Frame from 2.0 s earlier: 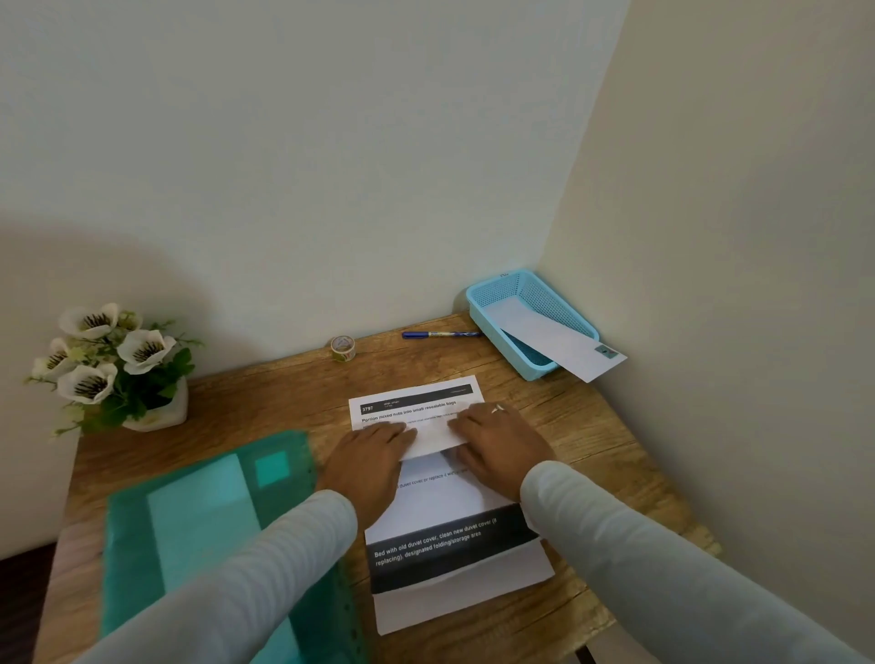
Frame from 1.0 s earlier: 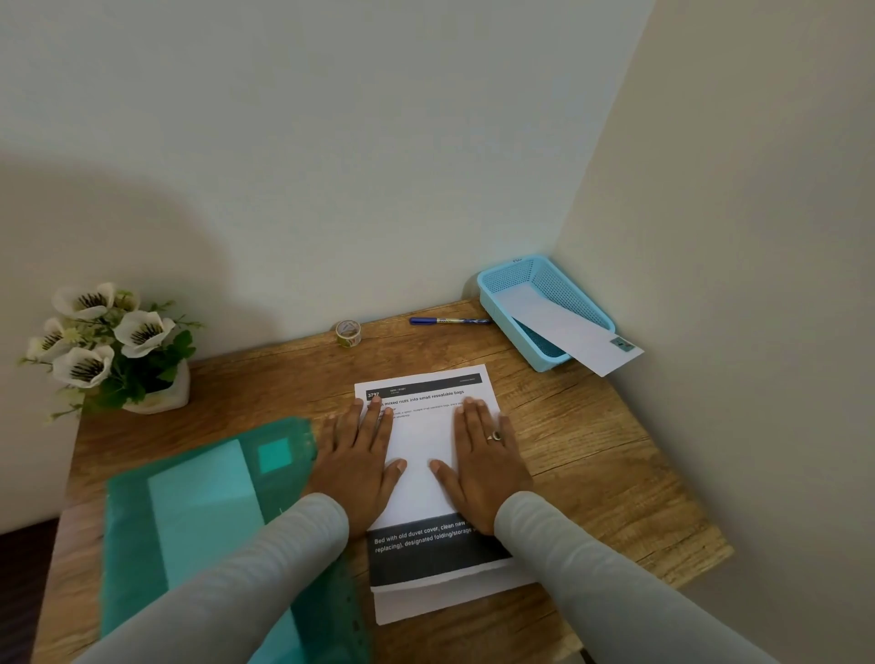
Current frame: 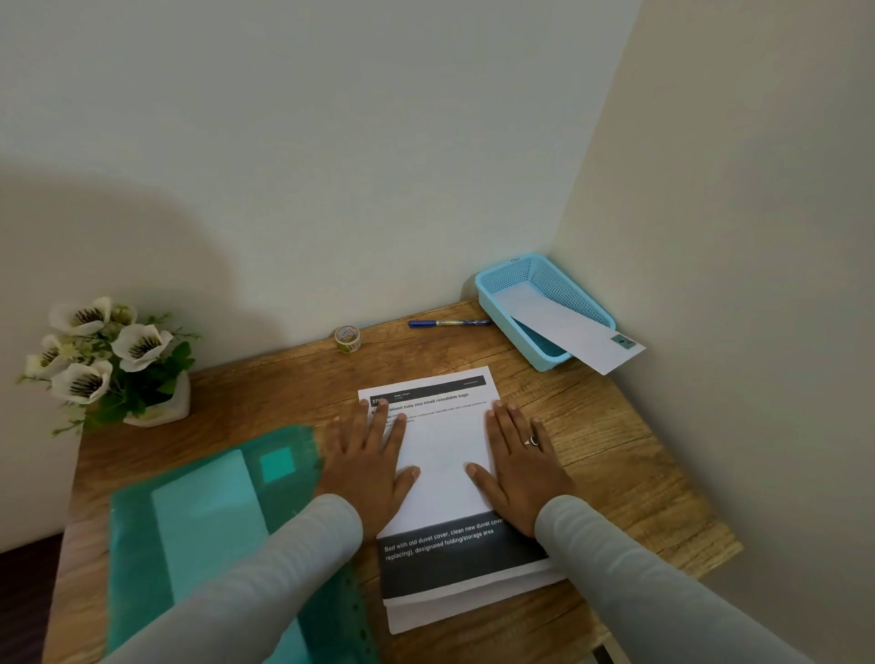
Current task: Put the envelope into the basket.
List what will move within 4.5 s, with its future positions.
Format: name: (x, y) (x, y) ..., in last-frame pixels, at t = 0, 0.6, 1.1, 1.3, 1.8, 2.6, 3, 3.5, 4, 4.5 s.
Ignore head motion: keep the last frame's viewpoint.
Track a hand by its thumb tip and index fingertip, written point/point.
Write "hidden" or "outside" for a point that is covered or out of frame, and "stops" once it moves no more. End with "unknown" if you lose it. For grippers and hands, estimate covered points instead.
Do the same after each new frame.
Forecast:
printed paper sheet with wide black band: (440, 486) (432, 486) (445, 489) (447, 491) (446, 488) (448, 458) (444, 457) (418, 457) (456, 457) (452, 455)
left hand: (420, 461)/(401, 408) (412, 463)/(390, 411) (418, 467)/(402, 412) (421, 473)/(406, 419) (412, 423)/(420, 410) (431, 458)/(425, 431) (426, 450)/(411, 400) (416, 453)/(399, 400) (438, 454)/(421, 399) (422, 452)/(407, 399)
right hand: (468, 461)/(490, 408) (444, 469)/(449, 416) (480, 456)/(488, 401) (478, 465)/(481, 395) (491, 429)/(476, 386) (470, 463)/(475, 431) (474, 460)/(473, 426) (423, 456)/(430, 409) (483, 444)/(500, 402) (486, 447)/(501, 402)

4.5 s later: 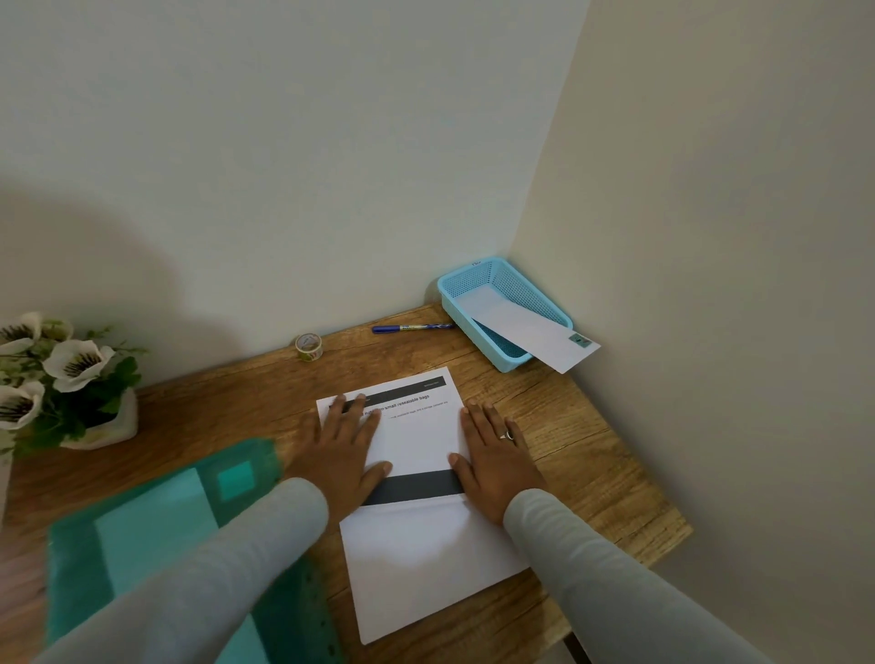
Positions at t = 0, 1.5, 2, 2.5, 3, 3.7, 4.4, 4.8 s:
printed paper sheet with wide black band: (418, 460) (415, 444) (415, 460) (419, 459) (382, 461) (414, 457) (421, 449) (406, 410)
left hand: (389, 459)/(372, 405) (386, 422)/(386, 413) (400, 470)/(392, 446) (398, 458)/(395, 413) (374, 461)/(364, 412) (380, 458)/(368, 423) (405, 368)/(409, 383) (357, 337)/(370, 351)
right hand: (452, 450)/(466, 404) (464, 414)/(456, 395) (438, 471)/(446, 437) (440, 464)/(448, 421) (389, 467)/(397, 422) (455, 461)/(476, 421) (405, 388)/(407, 410) (449, 401)/(468, 435)

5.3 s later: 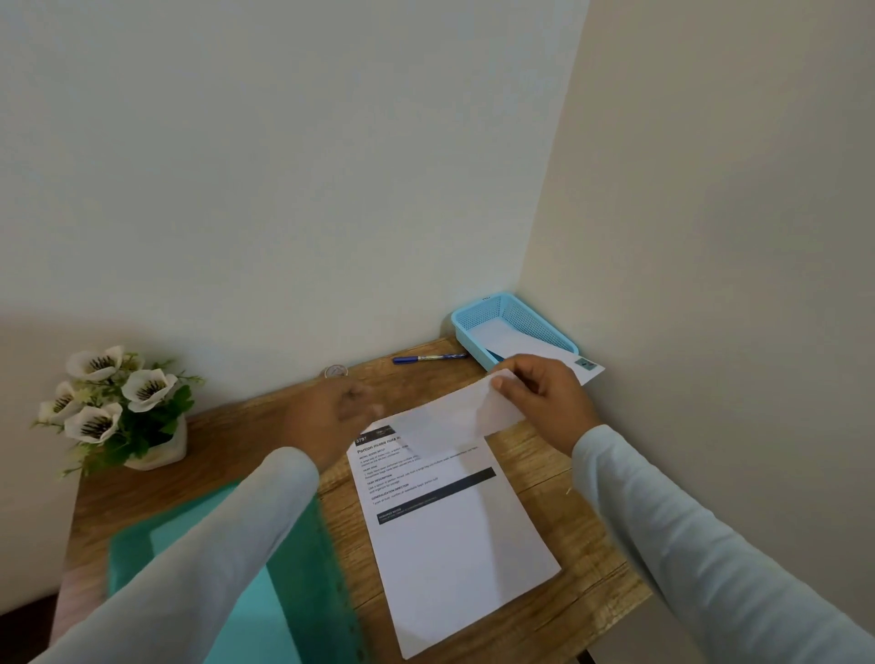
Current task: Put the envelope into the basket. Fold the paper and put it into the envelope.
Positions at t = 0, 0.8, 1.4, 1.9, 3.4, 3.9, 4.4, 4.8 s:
printed paper sheet with wide black band: (448, 419) (434, 408) (423, 427) (423, 439) (444, 470) (438, 481) stops
green plastic folder: (252, 598) (252, 598) (252, 598) (252, 598) (252, 598) (252, 598) (247, 616) (258, 614)
left hand: (384, 407)/(375, 396) (416, 383)/(411, 362) (386, 368)/(395, 372) (364, 409)/(369, 406) (373, 486)/(370, 449) outside/(237, 640) outside outside
right hand: (496, 375)/(489, 378) (447, 377)/(448, 392) (439, 395)/(462, 422) (489, 421)/(490, 432) (489, 488)/(496, 456) (299, 649)/(313, 598) outside outside

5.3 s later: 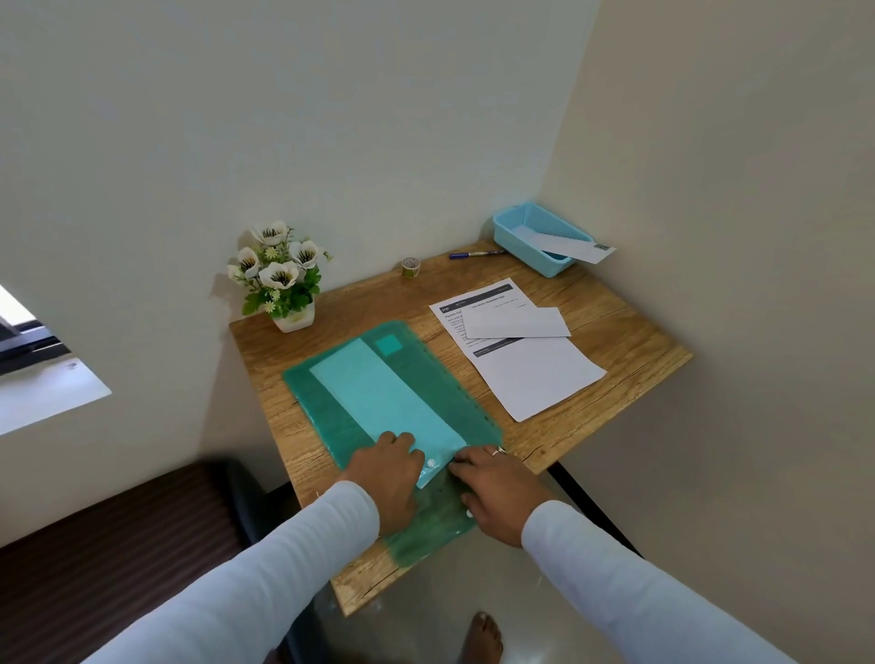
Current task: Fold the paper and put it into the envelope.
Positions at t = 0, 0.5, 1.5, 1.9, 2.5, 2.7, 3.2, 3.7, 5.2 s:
plain white envelope: (387, 407) (387, 407) (382, 400) (384, 403) (401, 414) (414, 422) (444, 429) (492, 325) (445, 303)
green plastic folder: (392, 424) (394, 421) (394, 419) (393, 418) (390, 416) (390, 417) (393, 418) (376, 396) (376, 396)
left hand: (406, 492)/(409, 461) (409, 497)/(435, 435) (405, 449)/(411, 450) (405, 471)/(412, 452) (421, 482)/(414, 444) (418, 480)/(414, 440) (415, 481)/(414, 431) (425, 416)/(405, 366) (455, 307)/(452, 294)
right hand: (463, 490)/(449, 461) (464, 499)/(445, 466) (430, 472)/(425, 458) (433, 457)/(430, 460) (452, 464)/(450, 467) (453, 452)/(453, 453) (477, 395)/(472, 399) (523, 288)/(515, 278) (507, 306)/(512, 303)

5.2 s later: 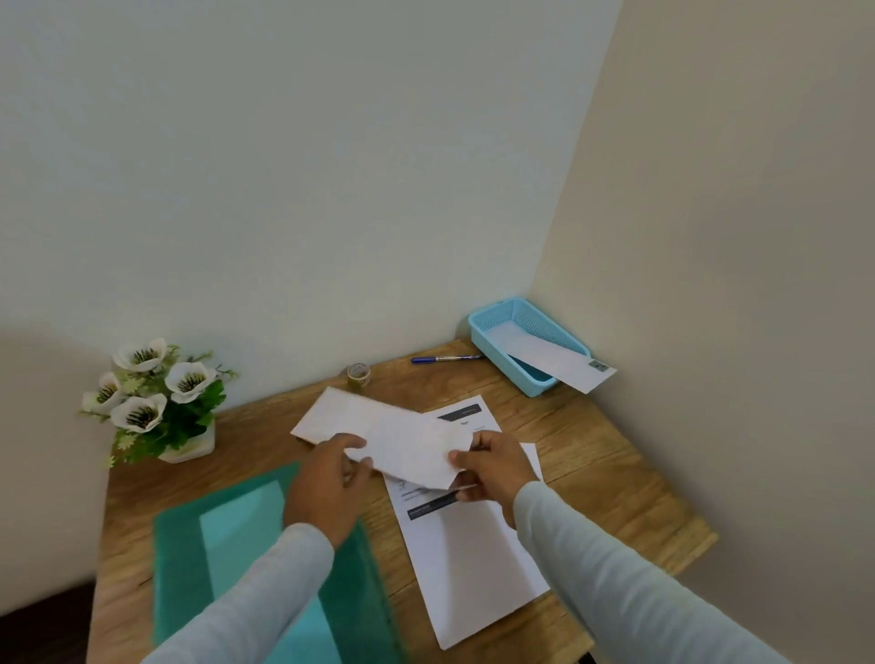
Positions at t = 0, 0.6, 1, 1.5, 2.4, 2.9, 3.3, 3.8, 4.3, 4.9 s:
printed paper sheet with wide black band: (529, 459) (529, 459) (464, 472) (500, 454) (498, 492) (483, 496) (475, 490) (456, 474) (479, 420) hidden
plain white envelope: (383, 437) (362, 431) (365, 433) (355, 434) (374, 424) (377, 425) (368, 430) (368, 431) (395, 419) (474, 364)
left hand: (378, 460)/(375, 442) (436, 466)/(428, 472) (440, 470)/(429, 479) (431, 459)/(429, 456) (434, 458)/(446, 445) (438, 463)/(447, 448) (434, 468)/(443, 453) (442, 462)/(449, 443) (468, 431)/(477, 412) (480, 295)/(459, 263)
right hand: (452, 459)/(458, 457) (460, 454)/(455, 453) (461, 491)/(463, 423) (513, 429)/(508, 420) (500, 453)/(485, 438) (466, 460)/(464, 430) (504, 483)/(496, 455) (481, 470)/(476, 440) (470, 423)/(472, 427) (474, 336)/(478, 339)

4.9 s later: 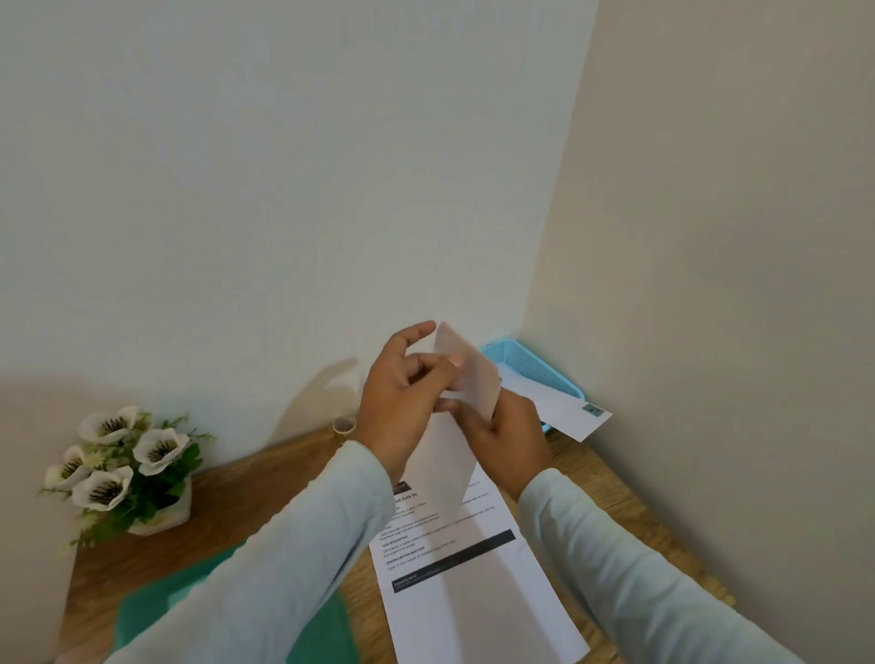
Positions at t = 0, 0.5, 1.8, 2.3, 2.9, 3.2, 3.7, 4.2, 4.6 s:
plain white envelope: (451, 424) (466, 392) (465, 451) (462, 453) (456, 466) (463, 444) (463, 539) (472, 570) (444, 588)
left hand: (452, 353)/(431, 319) (436, 374)/(443, 358) (460, 392)/(465, 389) (449, 394)/(452, 393) (457, 393)/(457, 394) (400, 375)/(402, 372) (380, 511)/(373, 526) (388, 539)/(401, 512) (374, 586)/(387, 544)
right hand: (451, 393)/(458, 394) (462, 382)/(474, 368) (475, 399)/(476, 398) (490, 397)/(490, 399) (474, 393)/(474, 391) (488, 429)/(493, 424) (489, 519)/(483, 506) (496, 546)/(492, 526) (428, 550)/(408, 512)

